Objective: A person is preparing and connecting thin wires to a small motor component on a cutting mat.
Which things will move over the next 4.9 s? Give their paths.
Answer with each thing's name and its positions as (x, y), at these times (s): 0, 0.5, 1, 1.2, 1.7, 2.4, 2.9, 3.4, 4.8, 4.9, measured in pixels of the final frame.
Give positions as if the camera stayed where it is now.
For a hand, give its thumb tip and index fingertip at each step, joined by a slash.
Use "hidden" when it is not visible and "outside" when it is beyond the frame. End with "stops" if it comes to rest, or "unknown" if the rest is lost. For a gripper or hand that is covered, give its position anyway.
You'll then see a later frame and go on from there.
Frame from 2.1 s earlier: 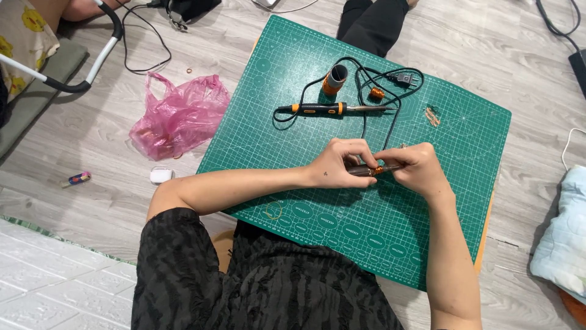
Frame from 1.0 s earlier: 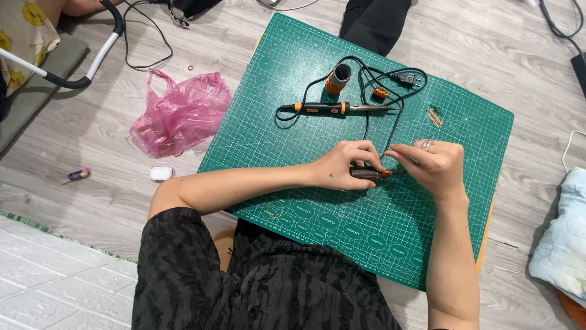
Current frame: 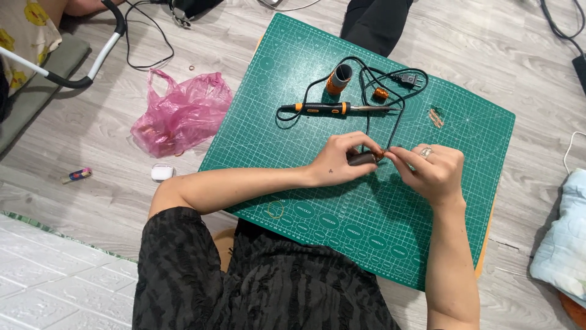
brown-handled screwdriver with orange collar: (367, 159) (367, 146) (370, 170) (370, 173) (371, 176) (367, 154) (366, 150) (367, 156) (365, 148) (367, 152)
left hand: (375, 164)/(381, 151) (373, 150)/(377, 139) (377, 178)/(385, 151) (375, 181)/(386, 146) (374, 185)/(388, 153) (374, 160)/(373, 148) (372, 154)/(373, 142) (374, 162)/(378, 146) (373, 153)/(377, 136) (375, 158)/(382, 142)
right hand: (393, 147)/(392, 150) (397, 154)/(382, 155) (388, 157)/(391, 154) (387, 158)/(394, 153) (393, 148)/(401, 148) (400, 144)/(399, 150) (410, 149)/(393, 146) (420, 150)/(400, 146) (397, 160)/(381, 156) (395, 161)/(379, 156)

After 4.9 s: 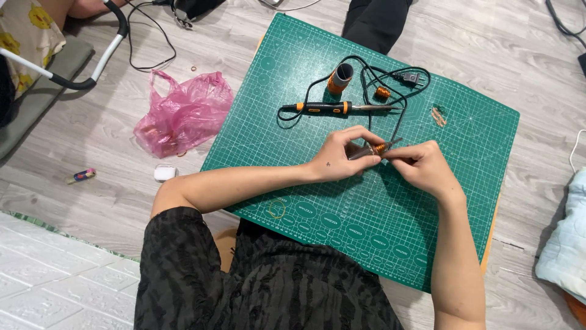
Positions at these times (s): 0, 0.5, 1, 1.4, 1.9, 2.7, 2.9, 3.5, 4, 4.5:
brown-handled screwdriver with orange collar: (369, 151) (372, 176) (373, 175) (370, 156) (366, 144) (371, 176) (372, 176) (371, 170) (369, 166) (368, 150)
left hand: (377, 157)/(384, 141) (379, 182)/(386, 169) (378, 182)/(387, 160) (378, 160)/(380, 148) (373, 148)/(376, 137) (381, 183)/(391, 167) (380, 183)/(392, 165) (378, 178)/(389, 149) (377, 174)/(384, 156) (375, 155)/(376, 143)
right hand: (397, 160)/(381, 155) (392, 146)/(394, 147) (403, 141)/(405, 145) (411, 136)/(404, 138) (399, 150)/(392, 150) (387, 166)/(380, 159) (387, 159)/(388, 153) (392, 148)/(394, 144) (392, 151)/(395, 152) (398, 155)/(391, 154)

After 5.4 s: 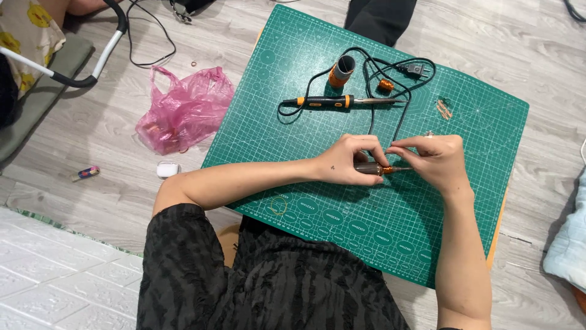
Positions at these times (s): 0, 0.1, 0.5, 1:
brown-handled screwdriver with orange collar: (375, 169) (375, 171) (375, 167) (373, 154)
left hand: (381, 178)/(386, 164) (381, 180)/(391, 156) (380, 176)/(389, 152) (379, 159)/(380, 148)
right hand: (394, 147)/(395, 144) (396, 146)/(398, 143) (393, 142)/(407, 149) (394, 141)/(409, 152)

